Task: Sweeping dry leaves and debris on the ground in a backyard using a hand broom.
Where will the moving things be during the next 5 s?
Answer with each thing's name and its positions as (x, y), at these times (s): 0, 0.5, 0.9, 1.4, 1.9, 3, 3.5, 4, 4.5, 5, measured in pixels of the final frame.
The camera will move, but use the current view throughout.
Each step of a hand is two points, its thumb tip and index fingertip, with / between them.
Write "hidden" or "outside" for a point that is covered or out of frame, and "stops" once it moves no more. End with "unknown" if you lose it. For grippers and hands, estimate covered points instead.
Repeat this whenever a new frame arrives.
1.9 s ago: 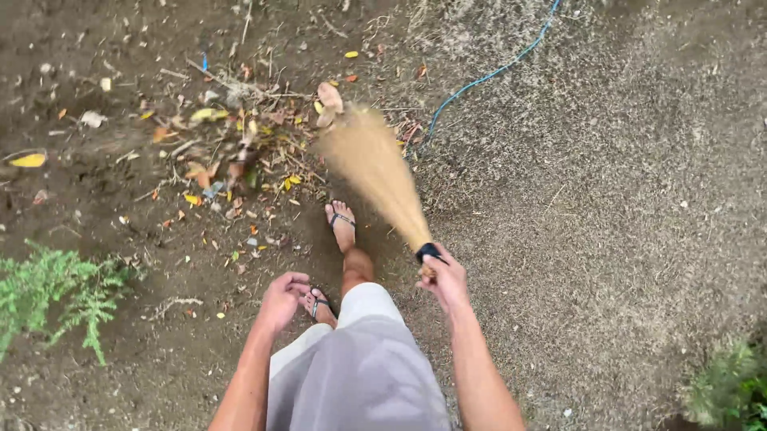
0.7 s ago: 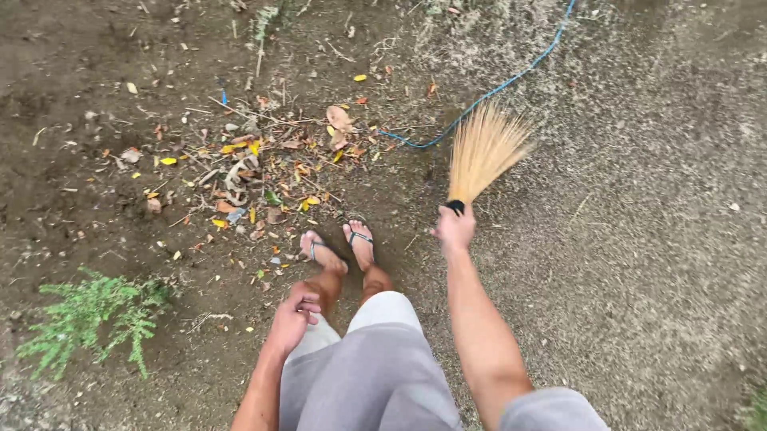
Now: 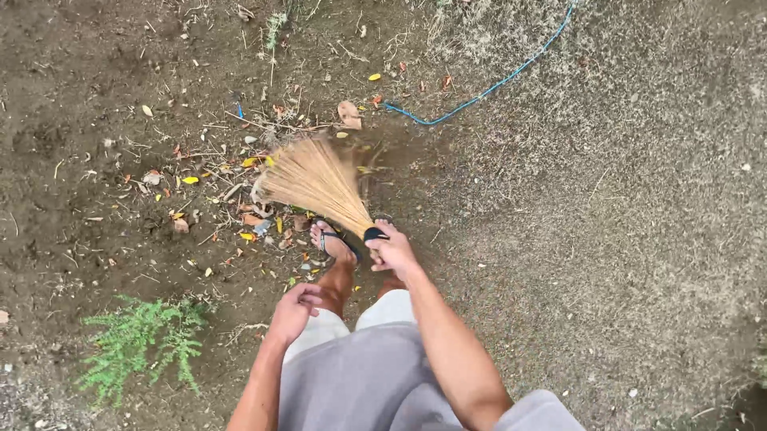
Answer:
straw hand broom with black band: (328, 195) (330, 199) (514, 112) (545, 22) (498, 14) (367, 108) (346, 144) (323, 171) (185, 215) (260, 237)
pile of dry leaves and twigs: (254, 192) (233, 184) (249, 191) stops
left hand: (305, 307)/(318, 290) (282, 287)/(297, 271) (299, 233)/(314, 220) (363, 180)/(375, 169) (372, 182)/(384, 169) (334, 277)/(340, 257) (282, 310)/(289, 289) (283, 323)/(287, 305) (300, 289)/(303, 277) (266, 235)/(279, 218)
right hand: (368, 246)/(373, 225) (371, 248)/(373, 232) (495, 163)/(498, 162) (531, 76)/(534, 70) (483, 86)/(497, 74) (353, 169)/(365, 156) (358, 211)/(364, 193) (351, 227)/(354, 217) (255, 237)/(260, 235) (375, 156)/(360, 151)

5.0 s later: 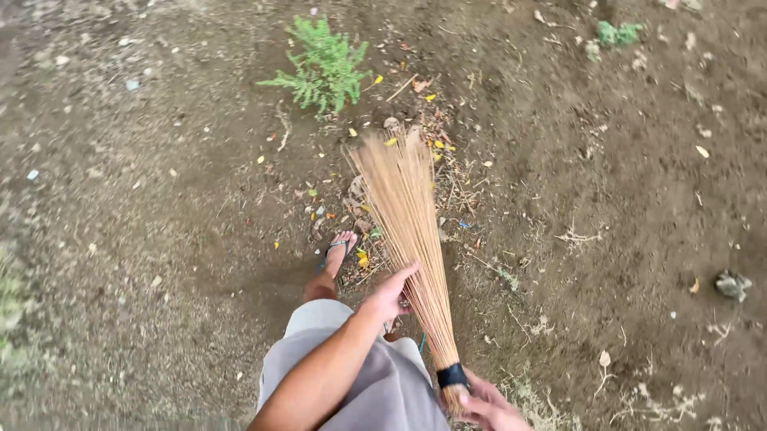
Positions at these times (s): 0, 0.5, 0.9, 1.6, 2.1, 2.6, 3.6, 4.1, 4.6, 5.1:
straw hand broom with black band: (417, 257) (417, 310) (273, 342) (369, 278) (384, 255) (187, 315) (239, 195) (326, 184) (286, 226) (330, 175)
pile of dry leaves and twigs: (413, 168) (413, 168) (413, 168) (413, 168) (404, 173) (394, 175) (394, 175) (410, 155) (417, 165) (399, 141)
left hand: (418, 264)/(419, 271) (406, 348)/(407, 345) (288, 371)/(283, 357) (280, 423)/(273, 408) (310, 382)/(305, 365) (225, 384)/(230, 373) (213, 325)/(225, 317) (215, 313)/(229, 308) (206, 303)/(219, 298) (207, 284)/(221, 280)
right hand: (459, 392)/(452, 365) (442, 301)/(448, 314) outside/(360, 388) (381, 300)/(378, 305) (395, 272)/(394, 275) (215, 316)/(216, 321) (259, 204)/(252, 210) (296, 233)/(301, 229) (256, 268)/(274, 254) (297, 221)/(315, 210)

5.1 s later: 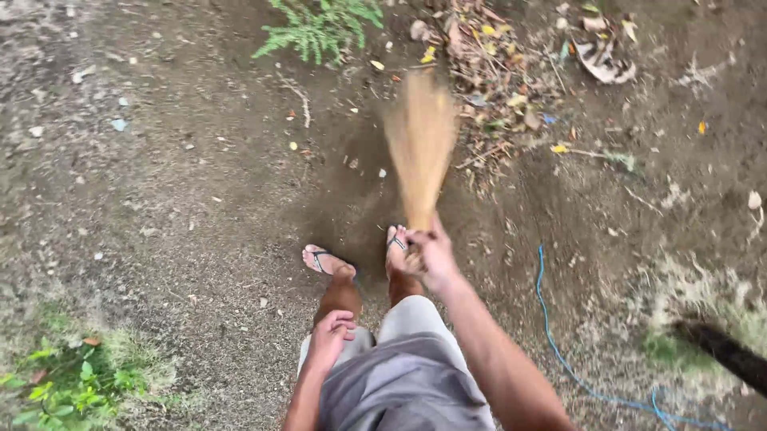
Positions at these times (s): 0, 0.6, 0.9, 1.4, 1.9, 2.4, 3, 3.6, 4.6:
straw hand broom with black band: (421, 162) (252, 175) (218, 110) (261, 121) (350, 19) (366, 32) (441, 16) outside outside
pile of dry leaves and twigs: (494, 78) (494, 73) (494, 73) (494, 73) (494, 73) (494, 73) (509, 72) (503, 87) (503, 87)
left hand: (342, 326)/(350, 314) (230, 320)/(239, 307) (204, 303)/(215, 288) (229, 245)/(246, 236) (272, 192)/(286, 182) (294, 165)/(310, 159) (309, 99)/(327, 100) (292, 23)/(309, 27) outside
right hand: (412, 234)/(420, 210) (237, 203)/(239, 207) (252, 107)/(250, 112) (290, 129)/(284, 133) (378, 11)/(376, 18) (383, 64)/(386, 65) (437, 40)/(450, 53) outside outside

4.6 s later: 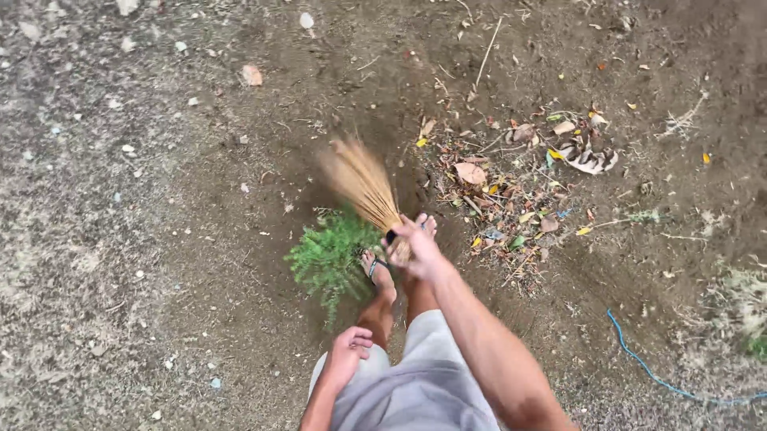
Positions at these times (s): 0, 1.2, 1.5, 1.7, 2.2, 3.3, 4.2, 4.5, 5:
straw hand broom with black band: (369, 195) (546, 327) (568, 334) (590, 219) (533, 318) (546, 190) (562, 137) (521, 143) (588, 111)
pile of dry leaves and twigs: (503, 198) (503, 198) (503, 198) (534, 163) (565, 156) (597, 76) (616, 33) (604, 48) (649, 17)
left hand: (359, 351)/(369, 335) (427, 302)/(441, 295) (420, 288)/(431, 283) (422, 261)/(431, 262) (405, 214)/(417, 222) (410, 176)/(424, 184) (401, 173)/(416, 179) stops
right hand: (399, 227)/(406, 211) (514, 382)/(510, 388) (526, 308)/(527, 322) (546, 258)/(541, 258) (493, 293)/(492, 300) (493, 221)/(489, 222) (501, 185)/(496, 182) (503, 142)/(496, 143) (520, 116)/(519, 117)

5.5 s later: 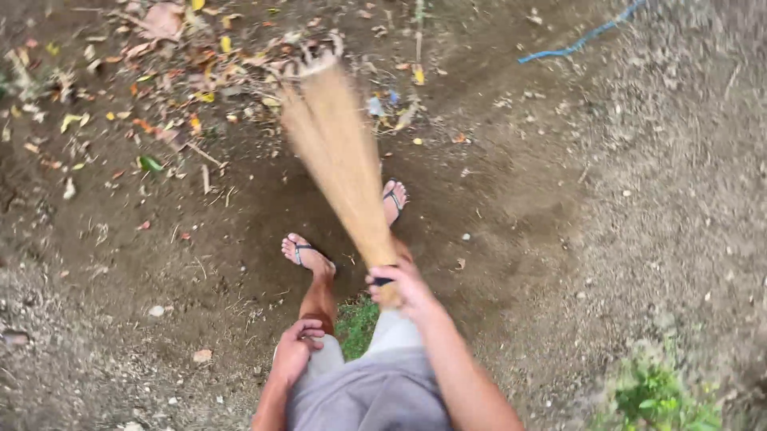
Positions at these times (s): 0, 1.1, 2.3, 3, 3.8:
straw hand broom with black band: (348, 182) (495, 126) (450, 128) (310, 84) outside
pile of dry leaves and twigs: (222, 72) (210, 61) (210, 61) (186, 47) (8, 2)
left hand: (310, 340)/(321, 323) (371, 286)/(380, 268) (257, 269)/(275, 248) (214, 229)/(231, 219) (165, 228)/(179, 220)
right hand: (375, 270)/(373, 268) (508, 205)/(512, 177) (425, 191)/(437, 183) (309, 159)/(319, 154) (134, 49)/(143, 56)

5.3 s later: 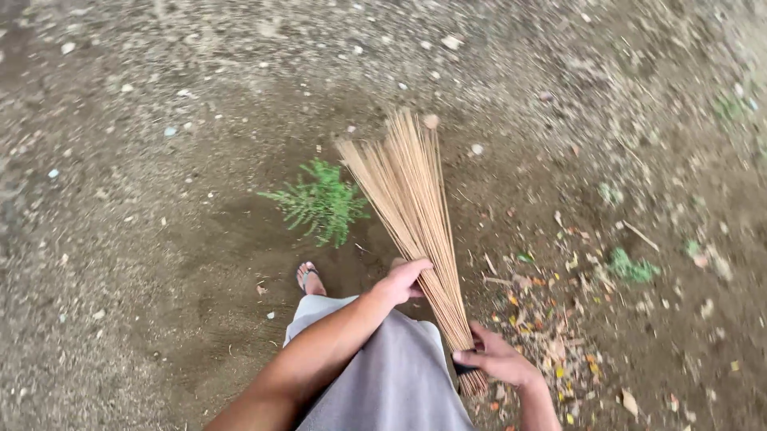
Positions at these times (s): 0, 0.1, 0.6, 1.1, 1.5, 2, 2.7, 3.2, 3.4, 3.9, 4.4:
straw hand broom with black band: (423, 245) (461, 258) (524, 328) (550, 324) (577, 351) (616, 368) (734, 408) outside outside outside outside
left hand: (431, 263)/(432, 263) (464, 286)/(464, 283) (508, 343)/(502, 347) (544, 351)/(538, 358) (583, 370)/(565, 366) (603, 380)/(593, 372) (665, 339)/(656, 338) (697, 350)/(692, 350) (728, 352)/(721, 351) outside outside
right hand: (454, 356)/(455, 323) (474, 326)/(481, 316) (544, 337)/(538, 348) (545, 360)/(522, 358) (562, 372)/(540, 369) (580, 371)/(564, 369) outside/(699, 427) outside outside outside outside

